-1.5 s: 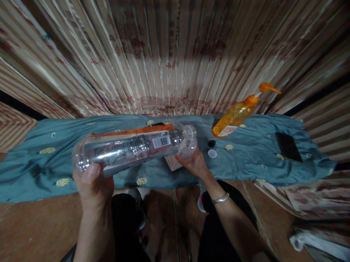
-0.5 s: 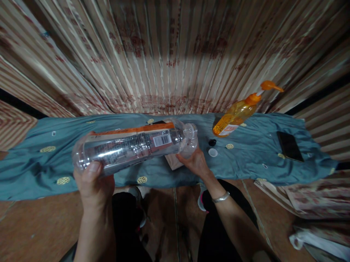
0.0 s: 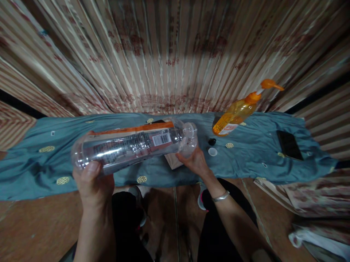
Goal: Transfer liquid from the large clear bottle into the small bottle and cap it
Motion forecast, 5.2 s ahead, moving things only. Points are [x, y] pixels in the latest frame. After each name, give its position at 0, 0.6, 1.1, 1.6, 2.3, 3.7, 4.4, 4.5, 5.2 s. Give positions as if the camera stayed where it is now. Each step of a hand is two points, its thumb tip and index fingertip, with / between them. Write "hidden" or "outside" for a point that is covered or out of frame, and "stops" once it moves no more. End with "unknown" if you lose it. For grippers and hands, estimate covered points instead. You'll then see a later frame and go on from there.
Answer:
left hand: [106, 157]/[82, 125] [106, 157]/[84, 125] [106, 157]/[81, 124] [106, 158]/[81, 126] [106, 157]/[81, 123] [105, 157]/[77, 123] [105, 157]/[83, 126] [105, 158]/[88, 130] [104, 161]/[78, 123]

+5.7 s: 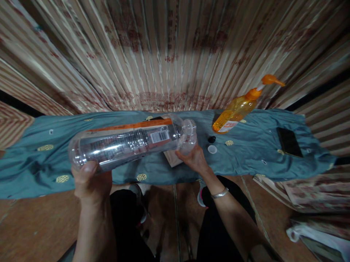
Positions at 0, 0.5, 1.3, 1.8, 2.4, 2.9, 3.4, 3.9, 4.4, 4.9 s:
left hand: [102, 156]/[75, 118] [101, 152]/[81, 121] [96, 152]/[74, 122] [96, 151]/[72, 120] [98, 152]/[76, 121] [96, 152]/[74, 122] [97, 152]/[74, 122] [97, 151]/[76, 121] [99, 151]/[81, 123] [103, 152]/[88, 124]

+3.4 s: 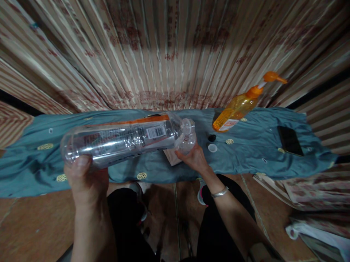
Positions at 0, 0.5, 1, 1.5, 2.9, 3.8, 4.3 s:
large clear bottle with orange and silver label: [123, 140] [123, 140] [125, 139] [131, 138] [141, 142] [139, 142] [137, 143]
left hand: [96, 151]/[72, 121] [95, 149]/[74, 120] [97, 150]/[79, 121] [102, 150]/[87, 123] [106, 150]/[116, 143] [101, 151]/[112, 146] [99, 151]/[112, 143]

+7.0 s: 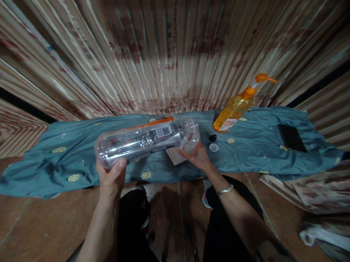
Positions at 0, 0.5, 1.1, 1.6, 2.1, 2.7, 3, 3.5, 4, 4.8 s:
left hand: [128, 158]/[114, 139] [128, 158]/[111, 137] [128, 158]/[109, 136] [129, 159]/[109, 136] [128, 159]/[110, 138] [128, 159]/[110, 139] [129, 160]/[114, 143] [128, 160]/[110, 139] [128, 159]/[113, 140] [129, 159]/[106, 135]

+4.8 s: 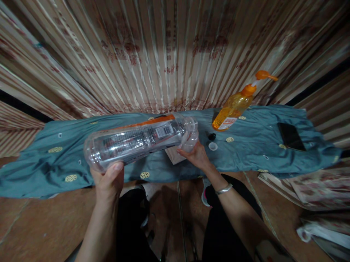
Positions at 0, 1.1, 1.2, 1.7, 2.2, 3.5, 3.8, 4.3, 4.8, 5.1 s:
left hand: [125, 159]/[102, 135] [126, 158]/[99, 131] [126, 158]/[101, 131] [126, 159]/[103, 135] [125, 160]/[101, 135] [126, 159]/[99, 133] [125, 159]/[96, 132] stops

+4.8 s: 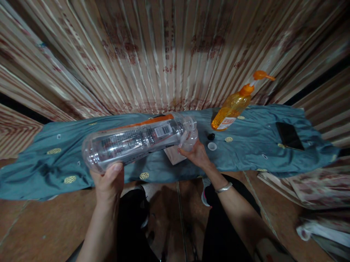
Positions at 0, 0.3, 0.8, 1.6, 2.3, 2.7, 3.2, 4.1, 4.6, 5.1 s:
left hand: [125, 160]/[95, 133] [125, 160]/[94, 131] [125, 159]/[94, 132] [128, 160]/[97, 133] [129, 157]/[93, 125] [127, 155]/[92, 125] [127, 158]/[94, 127] stops

